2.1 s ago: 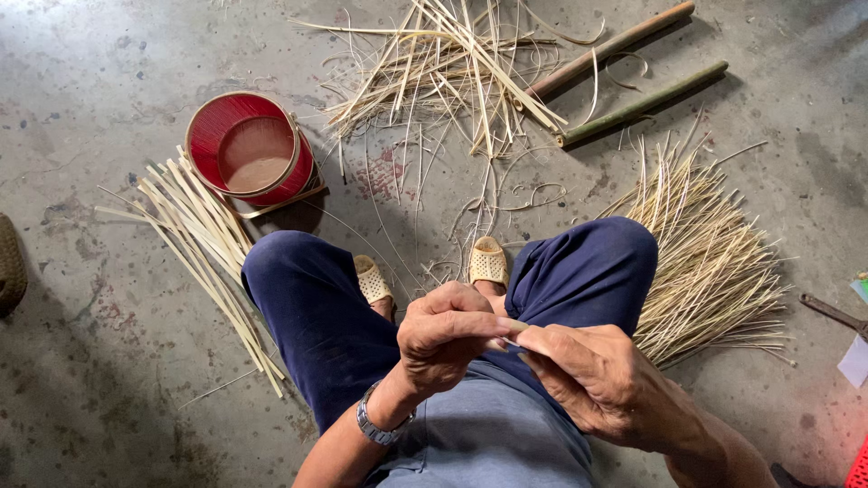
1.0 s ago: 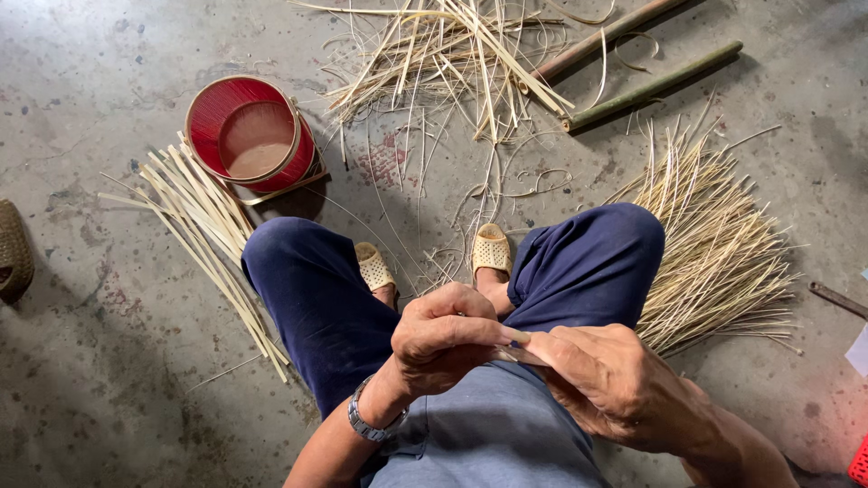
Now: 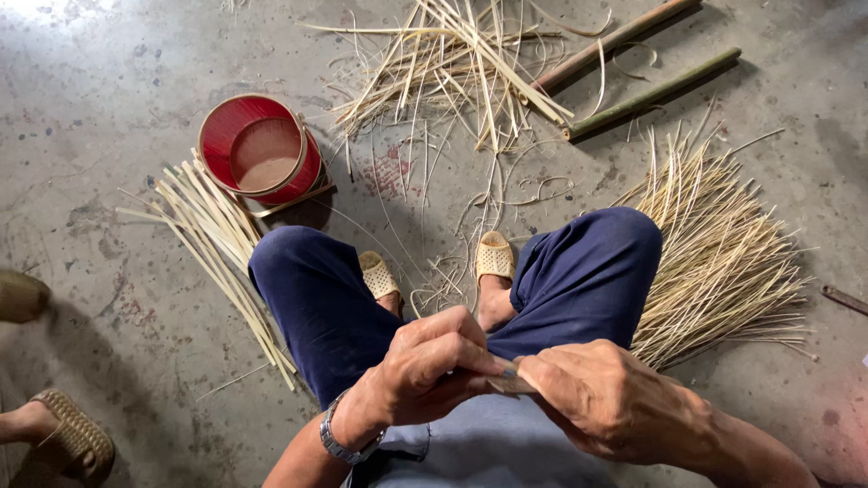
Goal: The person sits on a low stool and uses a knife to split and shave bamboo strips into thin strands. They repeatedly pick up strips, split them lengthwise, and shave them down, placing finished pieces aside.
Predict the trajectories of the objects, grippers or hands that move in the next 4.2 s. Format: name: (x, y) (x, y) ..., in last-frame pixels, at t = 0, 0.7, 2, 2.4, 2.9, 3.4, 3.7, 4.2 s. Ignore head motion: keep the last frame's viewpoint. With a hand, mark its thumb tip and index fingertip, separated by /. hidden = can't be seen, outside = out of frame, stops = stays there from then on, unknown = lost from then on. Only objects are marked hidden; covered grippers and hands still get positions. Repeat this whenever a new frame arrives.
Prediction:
wooden-handled knife: (522, 386) (530, 366) (588, 337) (616, 298) (672, 273) (732, 262) (749, 314) hidden
flat bamboo strip: (507, 375) (511, 355) (540, 271) (546, 228) (564, 231) (584, 218) (634, 250) hidden
left hand: (503, 392)/(495, 364) (506, 378)/(503, 328) (531, 334)/(502, 255) (508, 243)/(505, 228) (551, 256)/(553, 238) (509, 251)/(520, 240) (488, 250)/(493, 237) (720, 214)/(642, 169)
right hand: (543, 399)/(525, 367) (536, 381)/(533, 367) (563, 295)/(549, 277) (603, 247)/(588, 221) (582, 237)/(584, 213) (688, 222)/(663, 198) (759, 237)/(735, 217) unknown

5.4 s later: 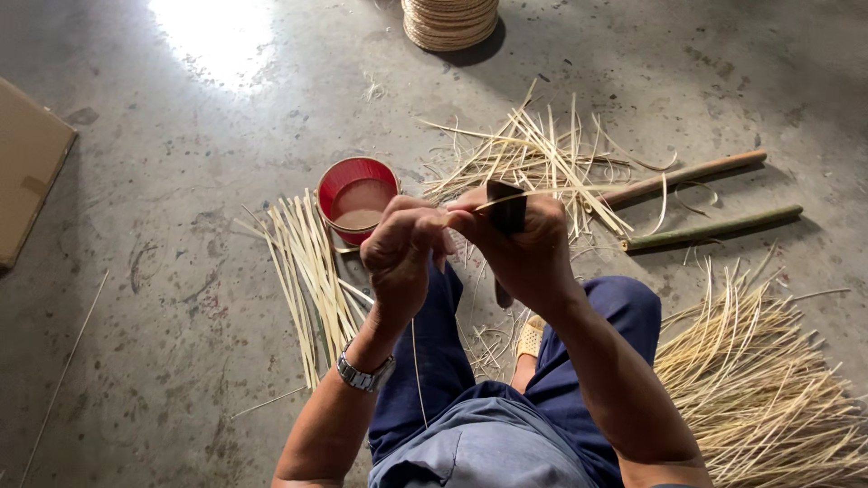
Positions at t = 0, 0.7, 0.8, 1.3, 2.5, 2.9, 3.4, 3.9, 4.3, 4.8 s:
wooden-handled knife: (506, 237) (528, 259) (529, 258) (529, 273) (512, 293) (519, 300) (543, 296) (495, 330) (491, 320) (492, 323)
flat bamboo strip: (468, 210) (497, 230) (489, 233) (481, 239) (463, 263) (467, 276) (417, 274) (411, 296) (447, 330) (442, 328)
left hand: (427, 221)/(444, 220) (406, 243)/(410, 226) (435, 255)/(434, 243) (419, 262)/(411, 250) (448, 274)/(467, 274) (454, 279)/(466, 283) (411, 276)/(421, 278) (385, 280)/(392, 279) (445, 341)/(452, 332) (415, 322)/(423, 321)
right hand: (452, 219)/(453, 208) (503, 224)/(497, 225) (507, 226)/(500, 226) (525, 226)/(515, 231) (474, 262)/(472, 260) (480, 268)/(485, 279) (517, 267)/(513, 277) (454, 322)/(453, 311) (450, 312)/(448, 312) (453, 322)/(453, 323)

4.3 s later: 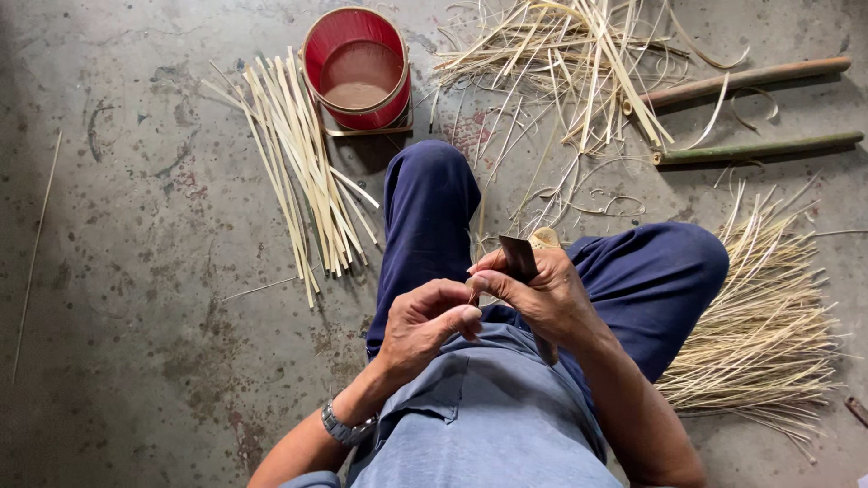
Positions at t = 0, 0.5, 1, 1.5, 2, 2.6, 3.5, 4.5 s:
wooden-handled knife: (529, 291) (529, 293) (554, 307) (517, 303) (542, 268) (543, 284) (550, 282) (800, 357)
flat bamboo strip: (473, 296) (465, 289) (513, 298) (437, 278) (474, 254) (481, 254) (474, 262) outside
left hand: (470, 308)/(477, 296) (431, 277)/(440, 274) (387, 272)/(402, 265) (441, 284)/(456, 284) (458, 287)/(472, 283) (459, 254)/(468, 255) (446, 237)/(456, 225) (497, 281)/(497, 266)
right hand: (480, 277)/(476, 275) (481, 287)/(480, 287) (513, 301)/(508, 300) (474, 304)/(465, 281) (500, 255)/(495, 253) (500, 279)/(495, 260) (514, 255)/(508, 248) (826, 306)/(827, 312)

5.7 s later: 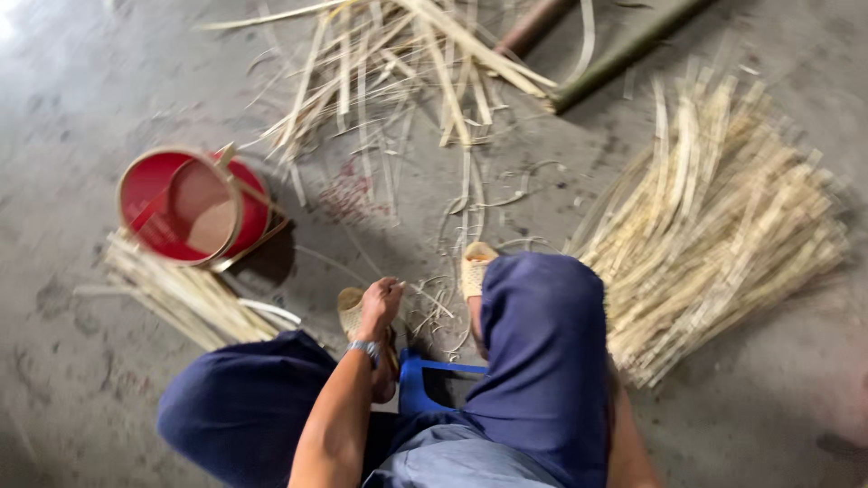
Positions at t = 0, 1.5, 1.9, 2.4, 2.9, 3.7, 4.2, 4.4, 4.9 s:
wooden-handled knife: hidden (462, 201) (453, 200) (461, 224) (471, 237) (534, 222) (516, 253) (489, 257) (478, 242)
thin curved bamboo strand: (346, 272) (346, 272) (346, 272) (346, 272) (346, 272) (346, 272) (334, 277) (364, 260) (432, 157)
left hand: (406, 278)/(399, 273) (425, 266)/(421, 268) (412, 295)/(410, 298) (400, 212)/(410, 214) (412, 174)/(418, 167) (337, 263)/(320, 274) (318, 257)/(321, 267) (361, 254)/(355, 256) (368, 235)/(360, 243)
right hand: (540, 277)/(540, 299) (442, 195)/(455, 201) (432, 192)/(445, 192) (438, 216)/(437, 219) (450, 238)/(447, 240) (510, 198)/(520, 198) (494, 241)/(497, 239) (466, 250)/(469, 251) (456, 236)/(457, 239)

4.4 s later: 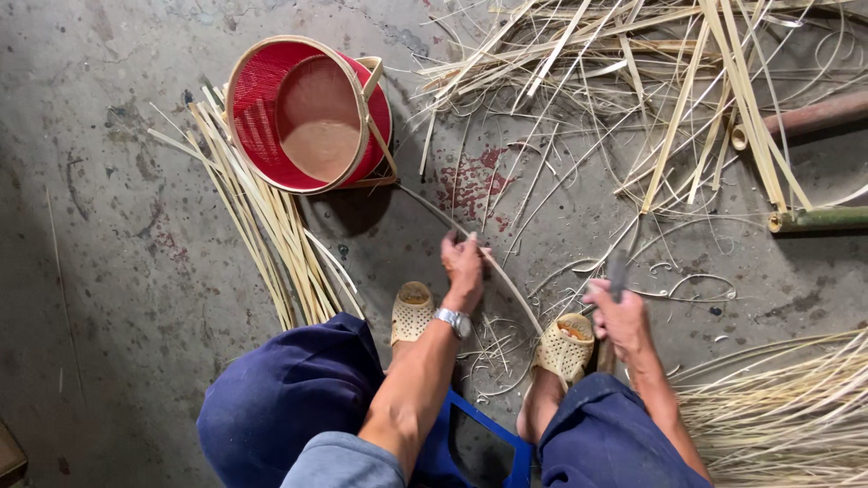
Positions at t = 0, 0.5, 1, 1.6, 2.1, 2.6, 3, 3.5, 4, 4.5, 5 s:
wooden-handled knife: (612, 309) (619, 300) (626, 305) (571, 311) (590, 292) outside outside outside outside outside outside
thin curved bamboo strand: (481, 253) (634, 177) hidden hidden hidden hidden hidden hidden hidden hidden hidden
long thin greenish bamboo strip: hidden hidden hidden (457, 248) (447, 242) (417, 439) (352, 413) (467, 436) outside outside outside
left hand: (472, 228)/(462, 222) (491, 212)/(476, 211) (472, 231)/(463, 237) (460, 245)/(457, 252) (446, 239)/(445, 227) (230, 322)/(231, 296) (220, 321)/(234, 288) (249, 235)/(262, 213) outside outside outside
right hand: (592, 289)/(589, 284) (597, 277)/(593, 276) (611, 273)/(607, 269) (552, 283)/(547, 280) (563, 264)/(560, 263) outside outside outside outside outside outside

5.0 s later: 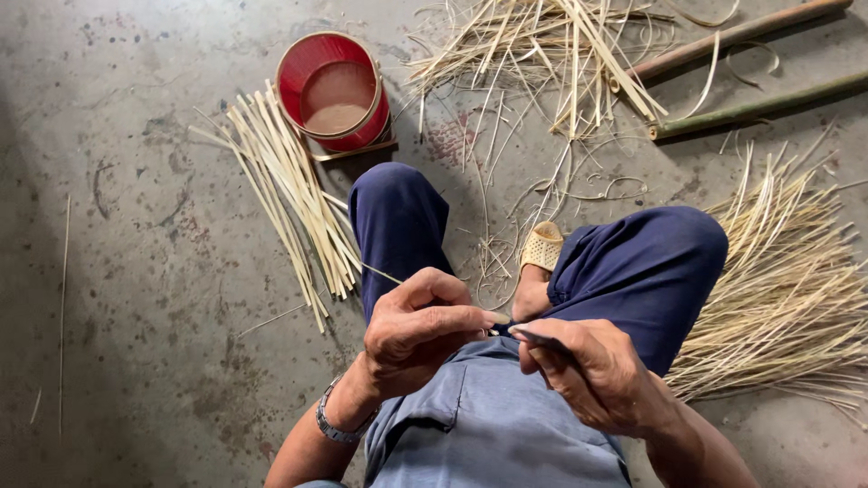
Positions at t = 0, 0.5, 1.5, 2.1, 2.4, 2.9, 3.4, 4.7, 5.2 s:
wooden-handled knife: (559, 352) (510, 364) (601, 280) (662, 281) (661, 277) (634, 279) (624, 279) (523, 352) (509, 353)
long thin greenish bamboo strip: (414, 287) (398, 294) (413, 250) (464, 201) (449, 194) (407, 212) (491, 221) (388, 309) (380, 312)
left hand: (488, 341)/(489, 315) (472, 355)/(472, 335) (499, 352)/(484, 313) (182, 165)/(236, 166) (212, 189)/(250, 192) (171, 113)/(177, 118) (411, 237)/(423, 210) (484, 347)/(485, 319) (479, 350)/(479, 323)
right hand: (533, 355)/(522, 326) (502, 370)/(485, 343) (576, 254)/(573, 262) (665, 246)/(651, 252) (666, 248)/(650, 256) (628, 250)/(612, 255) (597, 254)/(585, 240) (514, 368)/(493, 325) (505, 368)/(485, 330)

